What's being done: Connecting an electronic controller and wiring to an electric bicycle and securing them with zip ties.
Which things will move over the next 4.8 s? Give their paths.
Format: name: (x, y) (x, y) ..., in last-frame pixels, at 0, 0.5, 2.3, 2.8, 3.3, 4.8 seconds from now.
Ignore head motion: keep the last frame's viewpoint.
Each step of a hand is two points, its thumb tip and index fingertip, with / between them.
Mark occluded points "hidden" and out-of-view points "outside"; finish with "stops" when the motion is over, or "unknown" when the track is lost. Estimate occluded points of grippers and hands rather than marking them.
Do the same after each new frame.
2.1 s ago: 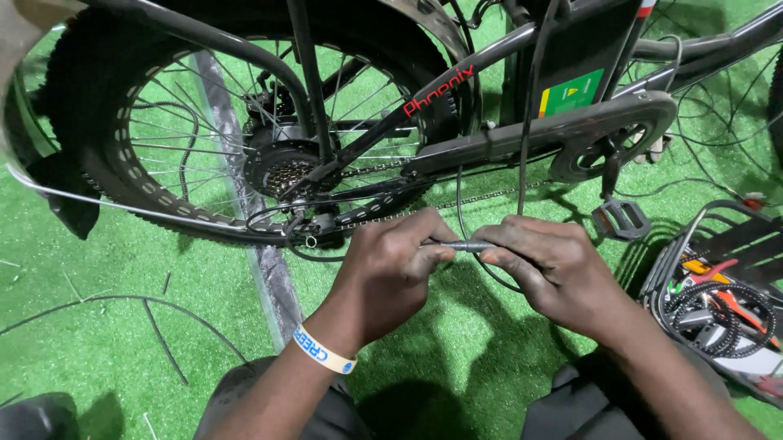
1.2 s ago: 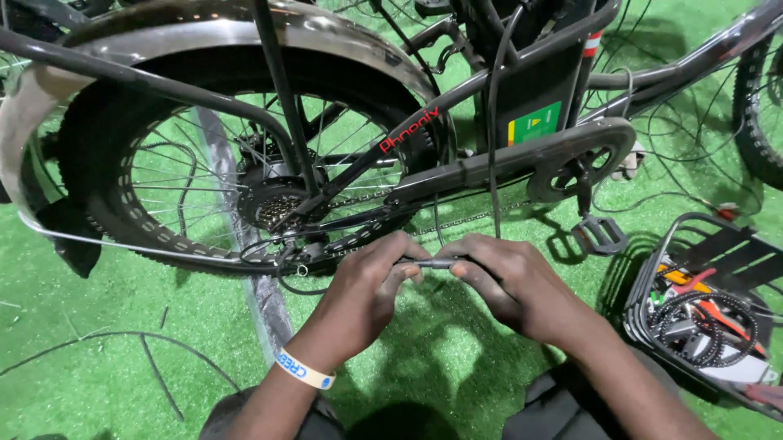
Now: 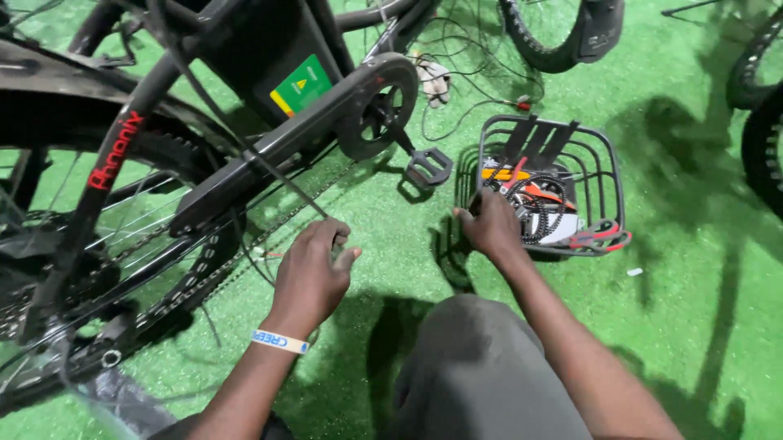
black motor cable with connector: (267, 279) (222, 368) stops
black wire basket of parts: (547, 187) (541, 225) (334, 320) (334, 320) (367, 322) (353, 336)
left hand: (355, 255)/(345, 237) (448, 287)/(435, 279) (259, 278)/(258, 277) (269, 294)/(270, 283) (239, 308)/(231, 300) (257, 319)/(256, 319)
right hand: (456, 215)/(472, 212) (464, 278)/(471, 277) (272, 313)/(266, 328) (281, 328)/(287, 322) (312, 316)/(317, 314) (302, 324)/(305, 313)

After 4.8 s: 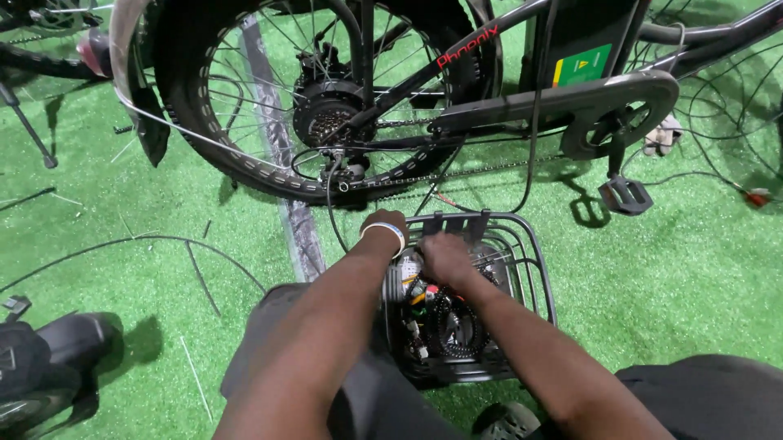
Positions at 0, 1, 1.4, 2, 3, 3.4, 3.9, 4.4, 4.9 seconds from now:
black motor cable with connector: (340, 242) (340, 242) (340, 242) (340, 242) (340, 242) (340, 242) (340, 242) (363, 259) (497, 171)
black wire basket of parts: (467, 297) (474, 286) (488, 284) (490, 283) (569, 303) (674, 321) (639, 285) stops
white zip tie: hidden hidden hidden (436, 232) (637, 238) (710, 219) (397, 202) (468, 180) (552, 155)
left hand: (398, 232)/(394, 233) (409, 223)/(403, 224) (420, 217)/(414, 216) (424, 212)/(417, 213) (492, 277)/(460, 255) (556, 291)/(535, 284) (343, 232)/(332, 235) (349, 214)/(340, 223) (431, 183)/(419, 151)
right hand: (424, 262)/(429, 256) (425, 238)/(428, 245) (430, 236)/(426, 243) (447, 227)/(448, 236) (637, 248)/(628, 255) (713, 222)/(695, 228) (386, 204)/(388, 211) (389, 250)/(381, 260) (548, 138)/(549, 131)

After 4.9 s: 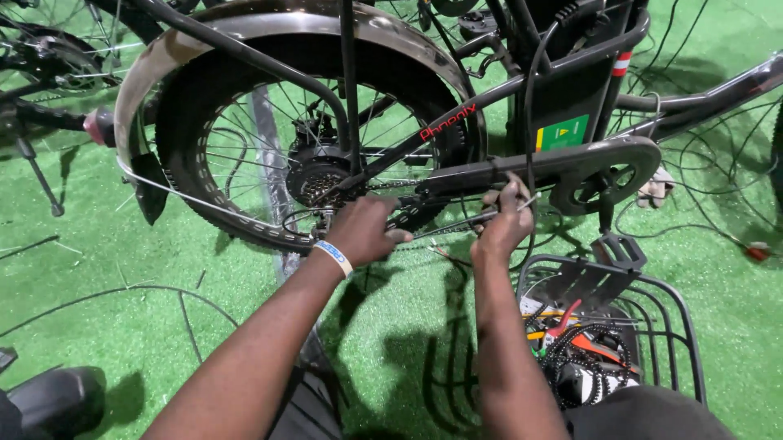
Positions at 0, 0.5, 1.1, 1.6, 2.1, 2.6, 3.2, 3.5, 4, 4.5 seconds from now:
black motor cable with connector: (471, 221) (483, 218) (420, 215) (456, 202) (425, 209) (436, 204) (469, 212) stops
white zip tie: (526, 204) (552, 196) (456, 209) (495, 203) (457, 215) (472, 204) (427, 214) (417, 223) (431, 225) (411, 233)
left hand: (404, 236)/(394, 205) (399, 240)/(394, 205) (408, 217)/(395, 204) (395, 215)/(395, 203) (400, 212)/(393, 207) stops
right hand: (521, 188)/(522, 181) (530, 190)/(530, 175) (434, 209)/(440, 213) (473, 197)/(485, 201) (448, 206)/(447, 217) (448, 203)/(471, 204) (424, 212)/(425, 220) (424, 236)/(420, 228) (418, 238)/(413, 234) (408, 251)/(406, 246)

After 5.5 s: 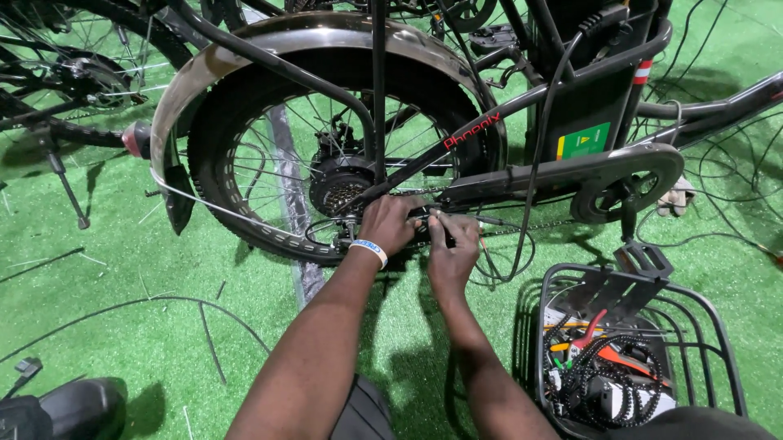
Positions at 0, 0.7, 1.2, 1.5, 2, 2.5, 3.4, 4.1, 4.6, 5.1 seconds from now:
right hand: (432, 222)/(436, 212) (435, 215)/(431, 212) (432, 212)/(429, 209) (434, 212)/(430, 209) (432, 212)/(429, 209) (435, 212)/(432, 209) (431, 211)/(432, 215) (426, 218)/(420, 222) (430, 246)/(424, 251) (441, 226)/(436, 234)

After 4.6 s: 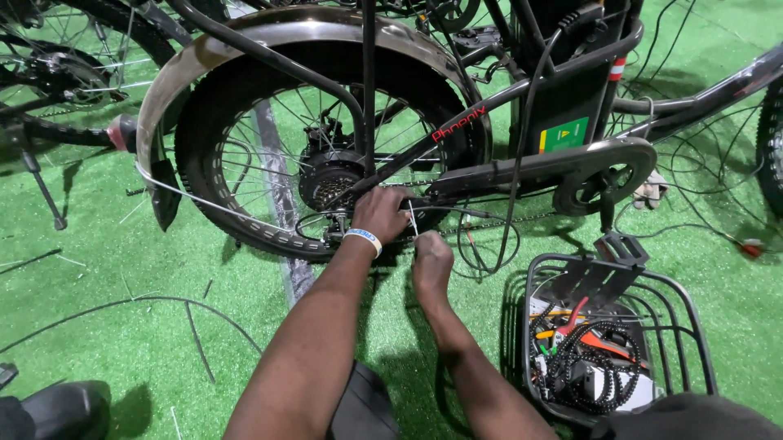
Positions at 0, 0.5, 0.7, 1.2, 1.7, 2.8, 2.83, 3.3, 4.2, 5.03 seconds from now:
black motor cable with connector: (475, 213) (476, 218) (476, 217) (477, 218) (473, 216) (472, 230) (447, 220) stops
white zip tie: (414, 220) (416, 218) (415, 219) (413, 216) (411, 213) hidden hidden (400, 235) stops
left hand: (408, 215)/(408, 203) (409, 215)/(409, 203) (410, 215)/(409, 204) (409, 218)/(411, 205) (409, 216)/(410, 205) (422, 206)/(414, 200) (423, 199)/(414, 196) (494, 266)/(482, 275) (498, 305)/(489, 294) (600, 336)/(591, 317)
right hand: (420, 241)/(414, 246) (432, 221)/(427, 228) (427, 224)/(431, 231) (420, 226)/(412, 243) (417, 219)/(409, 234) (491, 260)/(504, 272) (504, 269)/(512, 284) (552, 298)/(555, 285) (567, 362)/(575, 350) (677, 327)/(670, 335)

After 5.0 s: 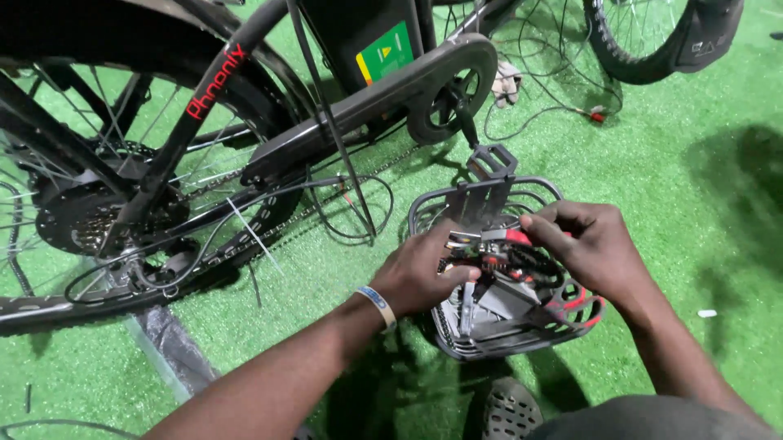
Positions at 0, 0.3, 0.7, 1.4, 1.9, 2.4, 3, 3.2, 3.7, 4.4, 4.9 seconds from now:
white zip tie: (253, 232) (253, 232) (253, 232) (259, 238) (264, 228) (269, 230) (259, 231) (258, 231) (252, 232) (236, 215) (236, 215)
red-handled cutting pliers: (495, 242) (506, 230) (482, 223) (287, 244) (272, 207) (287, 199) (286, 196) (281, 200) (272, 204) (330, 280) (323, 388)
left hand: (466, 265)/(456, 245) (464, 245)/(466, 232) (462, 245)/(463, 246) (235, 261)/(230, 266) (257, 251)/(262, 252) (263, 250)/(267, 249) (257, 253)/(264, 252) (257, 252)/(266, 252) (256, 251)/(267, 253) (245, 278)/(243, 276) (305, 227)/(301, 222)
right hand: (531, 225)/(529, 235) (555, 212)/(551, 232) (524, 242)/(488, 240) (299, 261)/(323, 261) (304, 220)/(305, 198) (313, 199)/(314, 180) (318, 202)/(317, 180) (313, 208)/(314, 185) (305, 211)/(310, 193) (347, 301)/(355, 281) (365, 240)/(376, 246)

